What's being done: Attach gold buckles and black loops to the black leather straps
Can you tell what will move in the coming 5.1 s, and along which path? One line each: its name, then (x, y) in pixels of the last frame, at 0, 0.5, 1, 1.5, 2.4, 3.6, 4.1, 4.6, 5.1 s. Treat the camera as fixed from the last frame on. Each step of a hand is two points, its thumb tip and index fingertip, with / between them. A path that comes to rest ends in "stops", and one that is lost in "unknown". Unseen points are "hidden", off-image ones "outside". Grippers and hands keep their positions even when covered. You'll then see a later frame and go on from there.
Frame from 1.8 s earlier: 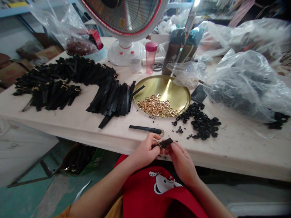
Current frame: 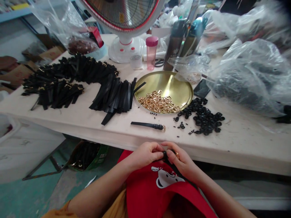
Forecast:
black leather strap with gold buckle: (164, 155) (161, 149) (153, 120) (148, 116) stops
black leather strap: hidden hidden hidden hidden (154, 156) (162, 138) (157, 128) (153, 119) (157, 123)
small black loop: hidden hidden hidden hidden (187, 115) (164, 137) hidden hidden hidden
gold buckle: hidden hidden hidden hidden hidden hidden hidden (168, 109) (164, 127)
left hand: (165, 156)/(165, 156) (161, 153)/(163, 152) (147, 112)/(146, 112) (127, 96)/(126, 95) (165, 145)/(171, 139) (162, 140)/(162, 146) (156, 130)/(159, 128) (153, 122)/(154, 126) (162, 129)/(162, 130)
right hand: (167, 152)/(162, 144) (167, 146)/(160, 138) (158, 123)/(157, 117) (159, 123)/(158, 115) (189, 113)/(187, 113) (165, 138)/(164, 135) (166, 126)/(163, 125) (167, 107)/(170, 108) (164, 131)/(165, 134)

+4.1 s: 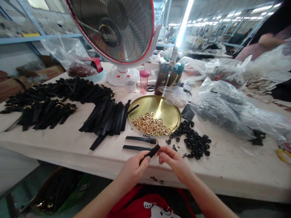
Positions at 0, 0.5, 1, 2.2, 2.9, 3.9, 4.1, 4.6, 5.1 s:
black leather strap: (151, 154) (147, 144) (151, 150) (149, 161) (152, 166) (152, 168) (152, 170) (154, 174) (156, 166)
gold buckle: hidden (161, 131) (157, 154) (153, 165) hidden (156, 163) (151, 171) (150, 172) (152, 169)
left hand: (150, 157)/(153, 154) (146, 148)/(148, 151) (156, 157)/(155, 158) (150, 168)/(152, 167) (153, 174)/(153, 173) (151, 173)/(152, 177) (153, 175)/(152, 178) (154, 175)/(151, 183) (156, 167)/(150, 173)
right hand: (160, 152)/(157, 150) (160, 130)/(163, 131) (157, 159)/(159, 162) (155, 161)/(153, 164) (157, 168)/(155, 171) (157, 164)/(158, 161) (154, 172)/(153, 169) (156, 175)/(159, 181) (155, 169)/(156, 172)

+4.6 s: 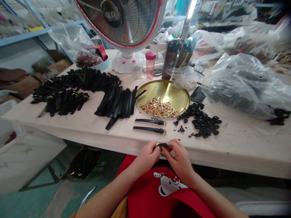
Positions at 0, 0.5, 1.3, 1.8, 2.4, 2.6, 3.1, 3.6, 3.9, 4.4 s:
black leather strap: (162, 146) (164, 141) (167, 138) (164, 141) (162, 136) (164, 132) (163, 133) (165, 141) (166, 142) (166, 144)
gold buckle: (158, 145) (159, 142) (162, 139) hidden hidden hidden hidden hidden hidden (163, 144)
small black loop: hidden hidden (176, 131) (183, 129) (178, 119) (175, 124) (169, 130) (169, 139) (169, 140) hidden
left hand: (161, 147)/(160, 153) (163, 141)/(158, 147) (168, 139)/(169, 141) (165, 142)/(166, 143) (164, 137)/(164, 138) (166, 133)/(167, 134) (165, 134)/(166, 137) (167, 141)/(168, 147) (168, 144)/(170, 146) (163, 147)/(163, 140)
right hand: (163, 147)/(166, 151) (163, 143)/(164, 145) (176, 133)/(177, 130) (184, 131)/(184, 131) (178, 121)/(175, 119) (177, 122)/(174, 121) (171, 129)/(172, 131) (171, 137)/(170, 136) (171, 141)/(171, 141) (176, 140)/(171, 146)

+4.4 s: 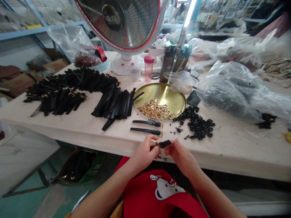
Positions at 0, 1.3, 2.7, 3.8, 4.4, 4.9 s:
black leather strap: (162, 145) (158, 148) (159, 152) (162, 159) (160, 156) (159, 152)
gold buckle: (159, 145) (169, 144) (172, 150) hidden hidden (173, 149)
left hand: (159, 148)/(159, 141) (161, 152)/(161, 148) (161, 155)/(160, 154) (162, 162)/(160, 170) (160, 156)/(158, 165) (162, 156)/(159, 163)
right hand: (172, 141)/(167, 147) (162, 144)/(163, 147) (163, 149)/(162, 149) (166, 155)/(163, 154) (163, 151)/(159, 150) (164, 147)/(160, 146)

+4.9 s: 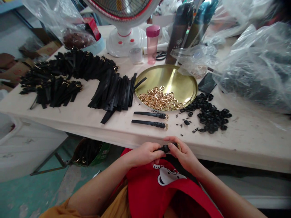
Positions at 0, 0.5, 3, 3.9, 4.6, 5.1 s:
black leather strap: (163, 149) (162, 160) (164, 140) (150, 113) stops
black leather strap: hidden hidden hidden hidden (172, 145) (158, 148)
gold buckle: (178, 145) (179, 157) hidden (166, 116) stops
left hand: (166, 154)/(162, 161) (169, 162)/(166, 170) unknown
right hand: (169, 144)/(164, 142) (168, 156)/(162, 151) (172, 134)/(165, 130) (167, 129)/(164, 125) (185, 132)/(180, 128) (195, 115)/(194, 113)

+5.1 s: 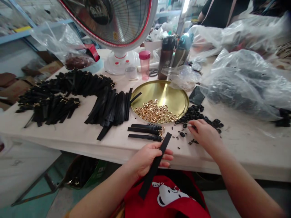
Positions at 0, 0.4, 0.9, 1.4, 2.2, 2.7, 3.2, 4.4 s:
black leather strap: (156, 165) (154, 160) (157, 164) (161, 156) (162, 155) (165, 163) (152, 139) (155, 144)
small black loop: (185, 126) (184, 126) (177, 141) (174, 146) (168, 150) (168, 161) hidden hidden
left hand: (166, 155)/(170, 149) (163, 147)/(168, 144) (167, 155)/(171, 148) (162, 160)/(168, 151) (159, 157)/(162, 162) (164, 165)/(164, 170) (150, 142)/(153, 145) (162, 149)/(160, 150)
right hand: (189, 127)/(189, 125) (184, 127)/(183, 125) (180, 138)/(176, 136) (178, 148)/(178, 143) (171, 150)/(167, 145) (169, 162)/(167, 158) (170, 129)/(169, 128) (164, 153)/(162, 146)

